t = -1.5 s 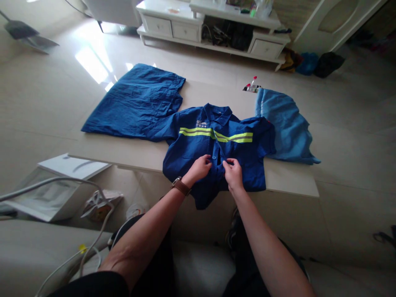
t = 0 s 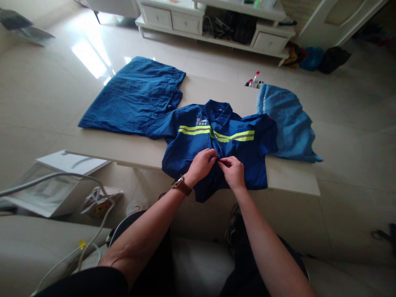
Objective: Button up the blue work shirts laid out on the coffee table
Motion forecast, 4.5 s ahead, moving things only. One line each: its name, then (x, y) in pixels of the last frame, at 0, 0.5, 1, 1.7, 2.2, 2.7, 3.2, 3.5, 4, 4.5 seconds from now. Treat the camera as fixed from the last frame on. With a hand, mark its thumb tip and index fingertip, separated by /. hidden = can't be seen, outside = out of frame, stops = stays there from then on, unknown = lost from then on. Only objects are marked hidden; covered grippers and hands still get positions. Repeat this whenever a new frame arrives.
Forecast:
left hand: (215, 158)/(218, 159) (214, 158)/(217, 160) (217, 158)/(219, 161) (216, 160)/(218, 159) (217, 170)/(218, 162) (207, 180)/(212, 172) (212, 159)/(217, 156) (212, 162)/(214, 162) (213, 162)/(217, 162) (217, 161)/(220, 161)
right hand: (219, 160)/(218, 161) (218, 162)/(223, 164) (223, 160)/(222, 160) (221, 159)/(222, 163) (222, 158)/(226, 159) (226, 162)/(222, 162) (226, 164)/(223, 159) (223, 167)/(220, 161) (222, 163)/(220, 161) (221, 161)/(220, 160)

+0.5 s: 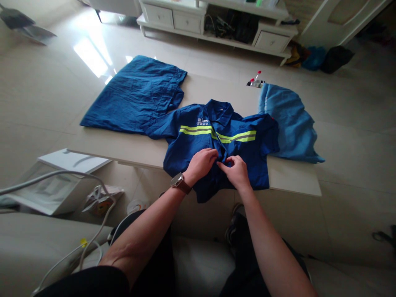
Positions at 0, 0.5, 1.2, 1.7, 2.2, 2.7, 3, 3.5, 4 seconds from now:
left hand: (216, 157)/(219, 159) (218, 158)/(220, 161) (218, 159)/(219, 158) (218, 170)/(219, 162) (208, 180)/(213, 172) (214, 159)/(218, 156) (213, 162)/(215, 162) (214, 161)/(219, 162) (219, 160)/(222, 160)
right hand: (219, 161)/(224, 163) (225, 160)/(223, 160) (222, 159)/(223, 163) (224, 158)/(227, 159) (227, 162)/(223, 161) (227, 164)/(224, 159) (224, 167)/(221, 161) (223, 163)/(221, 160) (223, 161)/(221, 160)

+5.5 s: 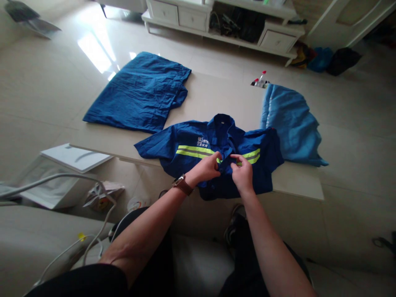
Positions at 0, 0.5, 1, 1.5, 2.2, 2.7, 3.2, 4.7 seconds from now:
left hand: (217, 174)/(224, 163) (214, 164)/(216, 163) (216, 162)/(218, 158) (219, 158)/(222, 158) (221, 161)/(227, 155) (226, 158)/(224, 154) (225, 160)/(226, 154) (218, 143)/(216, 147)
right hand: (233, 163)/(230, 156) (228, 159)/(228, 158) (231, 161)/(228, 157) (230, 158)/(226, 157) (227, 160)/(226, 160) (228, 160)/(226, 162) (231, 158)/(231, 160) (224, 171)/(219, 172)

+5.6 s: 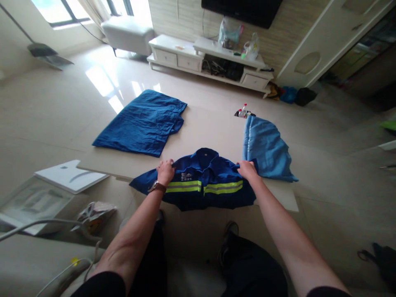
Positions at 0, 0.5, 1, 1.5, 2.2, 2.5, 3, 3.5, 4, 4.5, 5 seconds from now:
blue work shirt with yellow stripes: (203, 180) (233, 188) (240, 230) (224, 140) (213, 167) (213, 158) (210, 162) (208, 163) (206, 160) (210, 158) (206, 158)
left hand: (174, 167)/(174, 163) (146, 141)/(147, 138) (124, 150)/(124, 158) (193, 71)/(187, 56) (178, 185)/(174, 178) (208, 187)/(207, 181) (208, 180)/(210, 178) (207, 181)/(209, 179) (210, 191)/(213, 189) unknown
right hand: (240, 166)/(238, 164) (384, 167)/(361, 174) outside (291, 92)/(304, 84) (254, 212)/(257, 212) (263, 166)/(264, 168) (262, 138)/(263, 139) (234, 151)/(233, 145) (182, 138)/(186, 131) (169, 117)/(167, 111) (193, 129)/(197, 128)

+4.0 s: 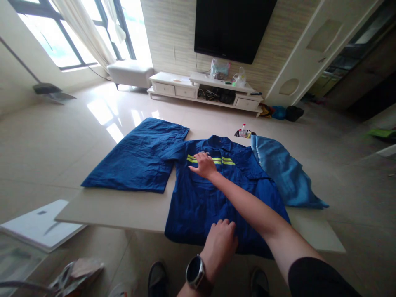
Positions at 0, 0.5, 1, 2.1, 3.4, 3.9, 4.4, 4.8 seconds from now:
blue work shirt with yellow stripes: (222, 191) (223, 187) (221, 188) (221, 187) (246, 254) (223, 221) (219, 202) (222, 205)
right hand: (190, 166)/(193, 158) (174, 145)/(172, 138) (200, 155)/(204, 153) (186, 171)/(186, 171) (353, 289)/(341, 269) (340, 226)/(343, 223) (268, 207)/(274, 202) (269, 221)/(269, 220)

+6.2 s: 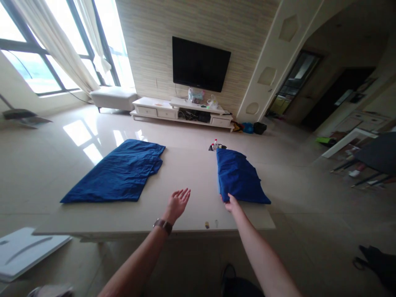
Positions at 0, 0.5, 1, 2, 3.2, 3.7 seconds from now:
blue work shirt with yellow stripes: (119, 172) (119, 172) (119, 172) (171, 122) (192, 83) (185, 201)
left hand: (180, 191)/(182, 188) (174, 203)/(173, 203) (161, 203)/(163, 201) (158, 213)/(141, 191) unknown
right hand: (228, 189)/(227, 189) (222, 203)/(225, 202) (140, 208)/(141, 202) unknown

